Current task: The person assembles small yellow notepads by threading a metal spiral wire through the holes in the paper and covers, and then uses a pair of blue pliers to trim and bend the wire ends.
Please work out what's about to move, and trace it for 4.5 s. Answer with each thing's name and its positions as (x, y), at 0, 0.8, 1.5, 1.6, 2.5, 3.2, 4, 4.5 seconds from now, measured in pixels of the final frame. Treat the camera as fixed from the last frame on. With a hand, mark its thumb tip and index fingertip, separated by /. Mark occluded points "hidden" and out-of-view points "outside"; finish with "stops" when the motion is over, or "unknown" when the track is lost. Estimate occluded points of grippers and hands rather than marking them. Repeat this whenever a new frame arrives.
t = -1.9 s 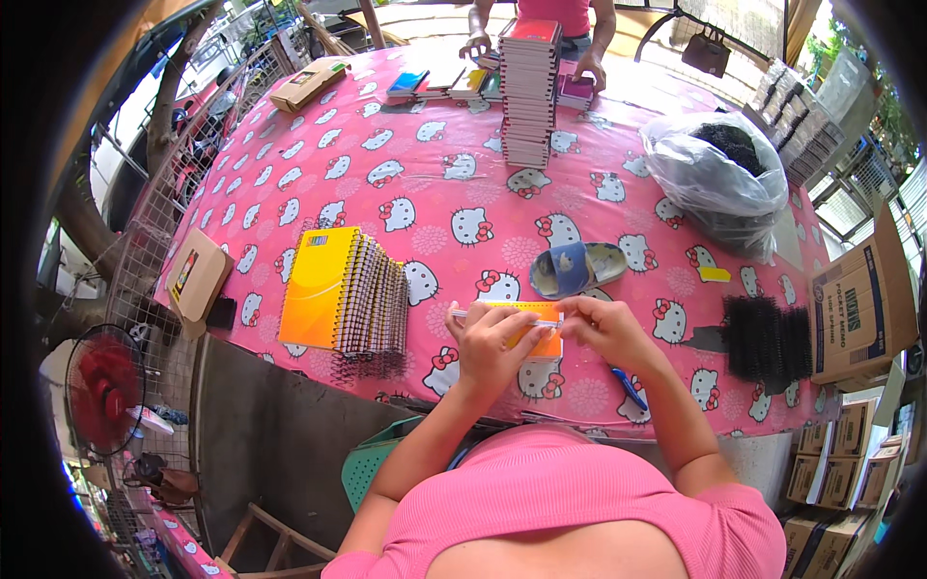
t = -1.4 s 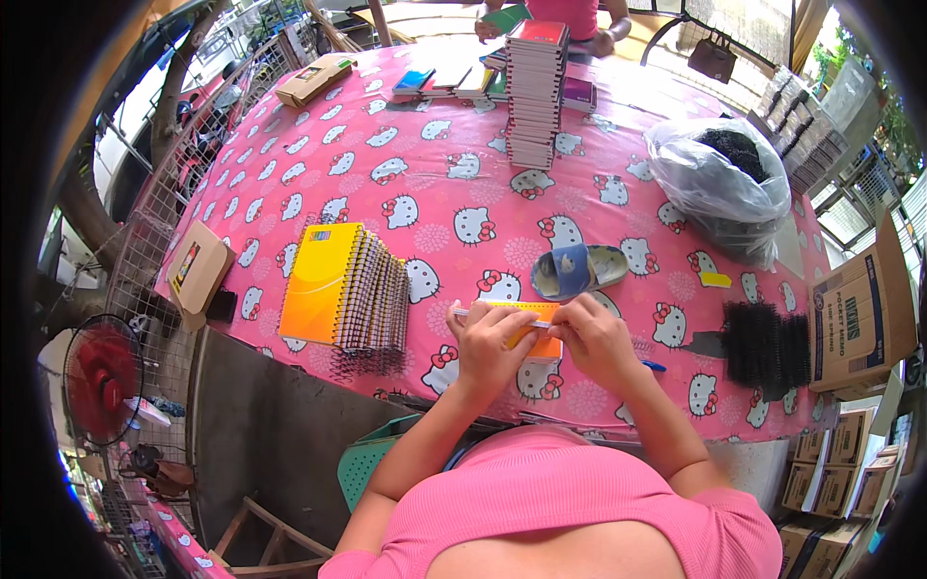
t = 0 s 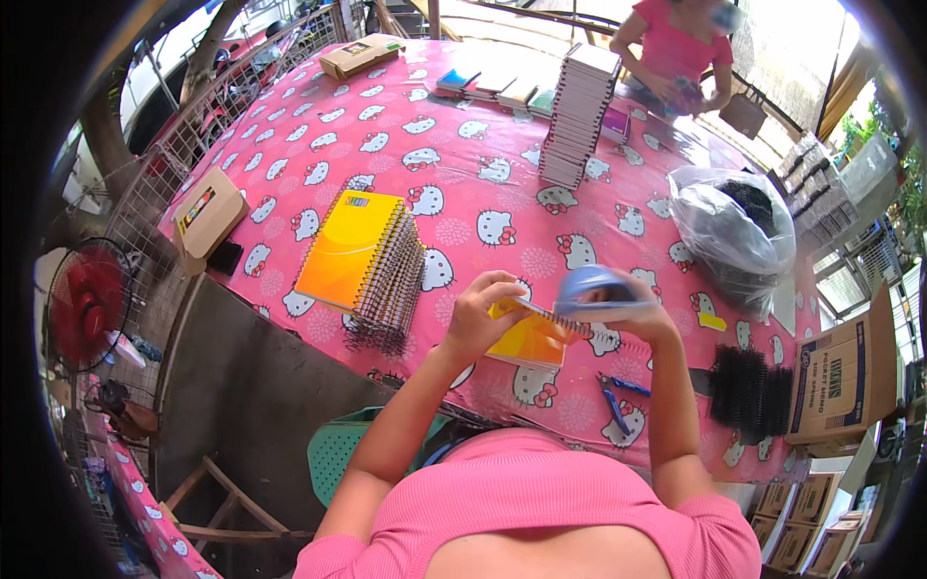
blue pliers: (618, 395) (618, 395) (553, 361) (549, 363) (628, 377) stops
yellow notepad: (529, 331) (536, 328) (514, 314) (514, 315) (342, 244) stops
yellow notepad: hidden hidden (553, 328) (553, 328) (553, 328) (541, 334) (531, 331) (536, 327)
black spiral wire: (568, 324) (546, 309) (537, 319) (537, 319) hidden hidden hidden hidden
left hand: (525, 313)/(522, 292) (509, 309)/(509, 292) (518, 349)/(521, 334) (517, 346)/(520, 333) (288, 270)/(295, 262) (486, 315)/(452, 270) (511, 335)/(494, 286) (535, 332)/(535, 324)
right hand: (605, 312)/(602, 286) (622, 298)/(624, 274) (549, 382)/(563, 351) (545, 380)/(558, 350) (560, 342)/(580, 327) (563, 333)/(584, 321) (541, 340)/(555, 333) (632, 336)/(645, 322)

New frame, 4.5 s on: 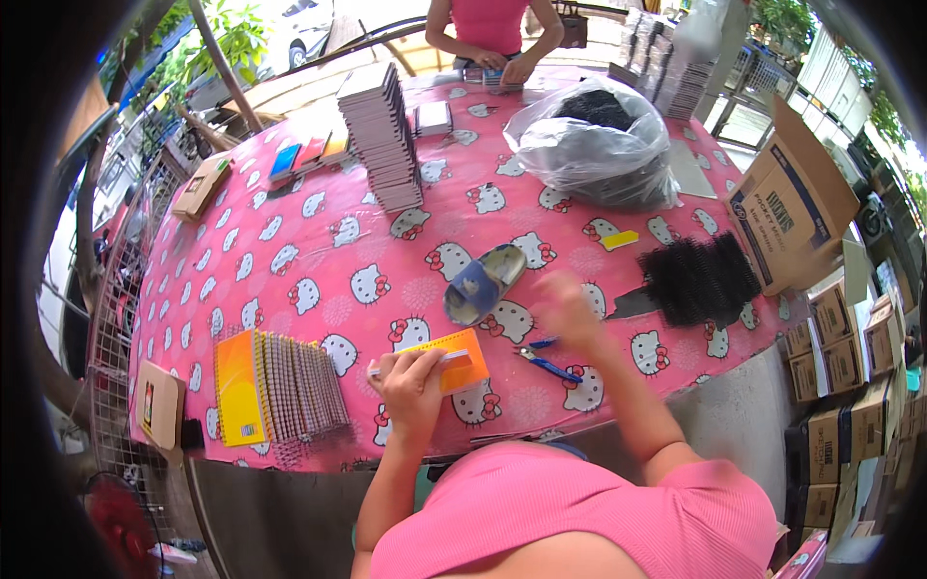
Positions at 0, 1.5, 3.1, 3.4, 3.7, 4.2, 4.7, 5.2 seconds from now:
blue slide sandal: (484, 282) (484, 282) (574, 272) (489, 302) (488, 287) (437, 319) (461, 302) (461, 302)
yellow notepad: (427, 365) (423, 374) (439, 372) (443, 367) (438, 368) (441, 369) (423, 372) (401, 428)
black spiral wire: hidden (483, 351) (510, 349) (477, 345) (455, 350) (449, 353) (419, 361) (374, 386)
left hand: (445, 361)/(441, 354) (463, 361)/(453, 354) (471, 357)/(455, 345) (463, 353)/(445, 338) (424, 360)/(409, 347) (411, 370)/(404, 353) (410, 371)/(406, 357) (371, 391)/(392, 359)
right hand: (546, 307)/(551, 288) (476, 353)/(479, 343) (532, 296)/(528, 280) (511, 306)/(507, 284) (480, 313)/(469, 293) (474, 311)/(460, 291) (436, 378)/(423, 346) (386, 388)/(374, 377)

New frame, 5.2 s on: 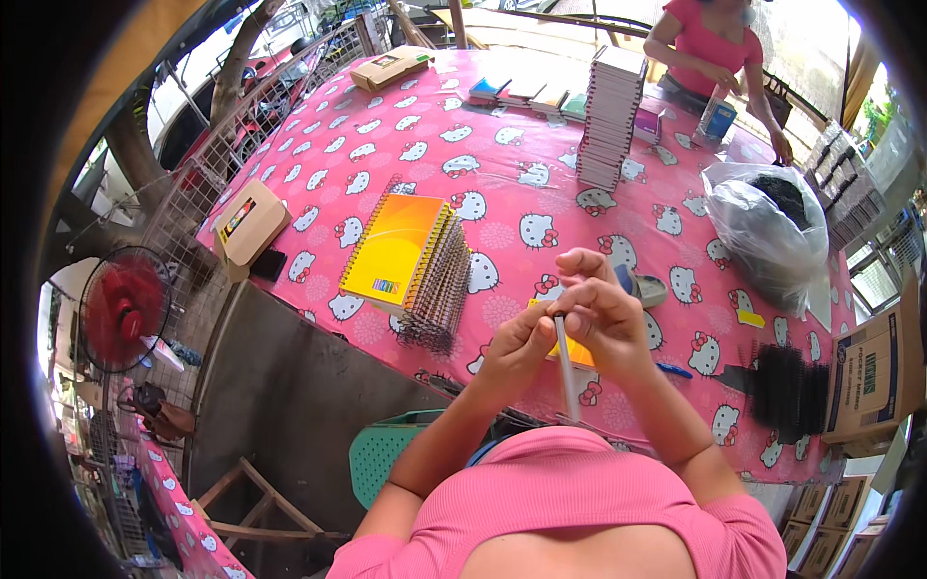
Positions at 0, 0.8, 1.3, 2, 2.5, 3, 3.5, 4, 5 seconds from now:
yellow notepad: (565, 365) (552, 409) (394, 243) stops
black spiral wire: (559, 316) (466, 277) (422, 260) stops
black spiral wire: hidden hidden hidden hidden hidden hidden (643, 350) (622, 349) (597, 344)
left hand: (540, 320)/(566, 304) (562, 373)/(560, 357) (297, 281)/(328, 245) (484, 389)/(476, 331) (560, 339)/(566, 303) (578, 337)/(579, 328) (584, 340)/(579, 329) stops
right hand: (564, 324)/(558, 309) (580, 376)/(577, 358) (434, 209)/(437, 183) (608, 344)/(619, 339) (587, 341)/(601, 333) (743, 371)/(751, 362) (631, 353)/(630, 334) (614, 350)/(617, 340) (605, 341)/(609, 327)

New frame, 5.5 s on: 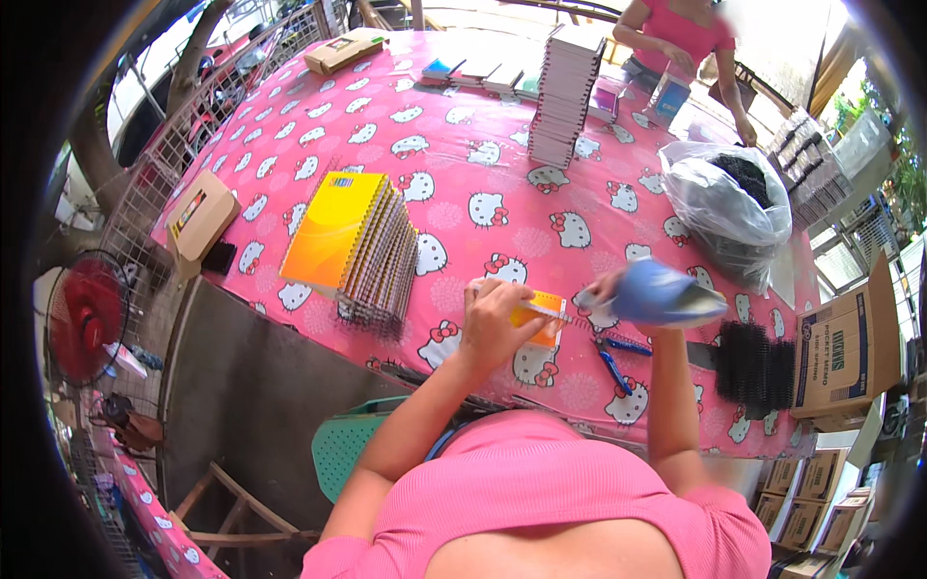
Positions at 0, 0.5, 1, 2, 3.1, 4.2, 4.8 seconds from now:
blue slide sandal: (663, 297) (573, 276) (555, 258) (592, 255) stops
blue pliers: (616, 356) (616, 356) (616, 356) (607, 356) (597, 344) (626, 350) (626, 350)
yellow notepad: (519, 311) (520, 306) (515, 308) (513, 293) (327, 219) stops
black spiral wire: (587, 326) (577, 319) (547, 309) (532, 300) (296, 214) stops
left hand: (539, 317)/(529, 296) (537, 314)/(529, 281) (491, 286)/(489, 268) (522, 321)/(516, 309) (269, 247)/(266, 258) (538, 309)/(547, 299) (541, 310)/(542, 302)
right hand: (601, 289)/(601, 272) (589, 291)/(586, 276) (573, 288)/(560, 259) (595, 378)/(605, 350) (590, 345)/(607, 321) (689, 305)/(700, 291) (572, 313)/(569, 301)

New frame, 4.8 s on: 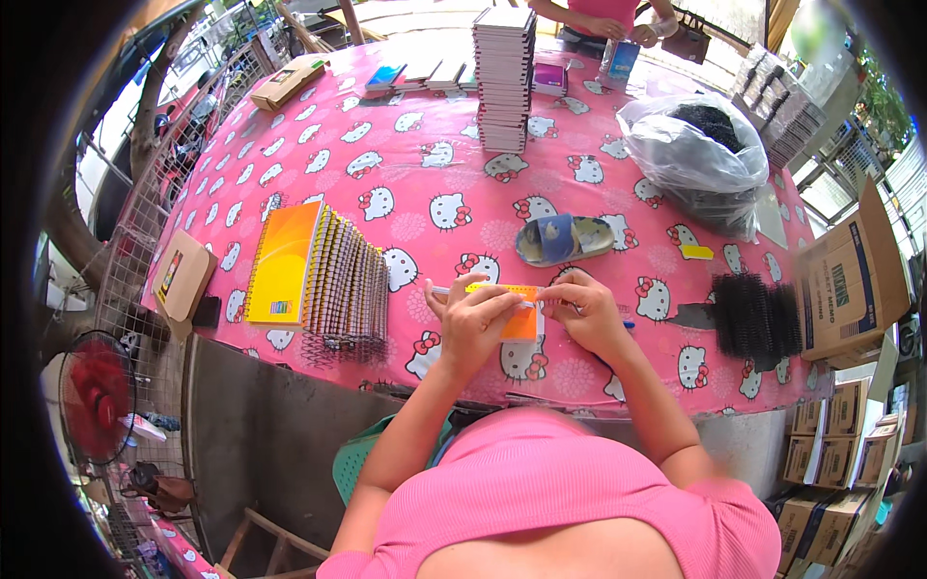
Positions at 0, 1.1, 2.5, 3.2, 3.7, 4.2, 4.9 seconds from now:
blue slide sandal: (563, 239) (563, 239) (532, 256) (550, 254) stops
yellow notepad: (488, 305) (493, 307) (498, 307) (508, 303) (500, 309) (490, 310) (343, 339)
black spiral wire: (558, 301) (537, 301) (523, 293) (517, 288) (498, 290) (494, 296) (303, 321)
left hand: (517, 307)/(516, 299) (517, 307)/(512, 296) (486, 292)/(471, 271) (473, 296)/(471, 280) (489, 301)/(486, 282) (482, 308)/(480, 288) (260, 387)/(262, 347)
right hand: (549, 305)/(543, 293) (529, 307)/(540, 295) (555, 274)/(542, 246) (545, 263)/(552, 232) (506, 302)/(512, 282) (490, 303)/(494, 283) (365, 285)/(331, 251)

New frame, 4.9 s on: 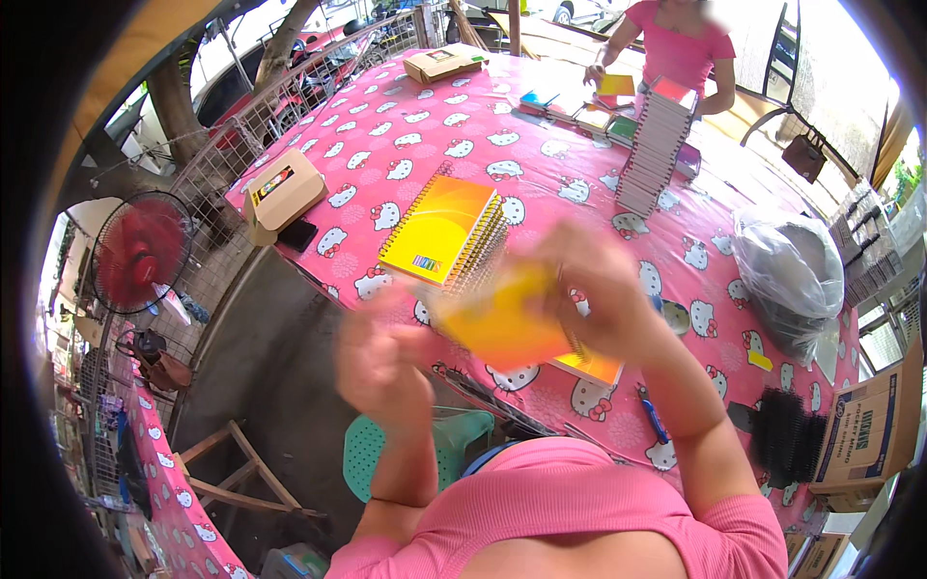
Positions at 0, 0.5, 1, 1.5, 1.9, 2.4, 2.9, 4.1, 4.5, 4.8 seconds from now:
blue slide sandal: (671, 316) (671, 316) (671, 316) (671, 316) (671, 316) (671, 316) (671, 316) (671, 316) (647, 313) (656, 345)
yellow notepad: (503, 314) (432, 231) stops
yellow notepad: (588, 363) (588, 363) (588, 345) (582, 351) (584, 341) (586, 338) (593, 339) stops
black spiral wire: (471, 282) (461, 252) (470, 239) stops
black spiral wire: hidden hidden hidden hidden hidden hidden (723, 370) (629, 355) (640, 365) (640, 370)
left hand: (391, 322)/(401, 287) (344, 240)/(384, 228) (572, 340)/(572, 295) (566, 350)/(551, 298) (597, 350)/(600, 343) (597, 349)/(602, 339) (609, 351)/(604, 341) (603, 352)/(605, 332) (601, 355)/(603, 338) (605, 357)/(603, 326)
right hand: (538, 277)/(522, 235) (482, 196)/(488, 178) (609, 360)/(623, 347) (597, 356)/(607, 349) (719, 364)/(736, 355) (737, 405)/(763, 403) (719, 388)/(720, 364) (622, 351)/(630, 346) (662, 333)/(672, 316) (660, 351)/(661, 329)

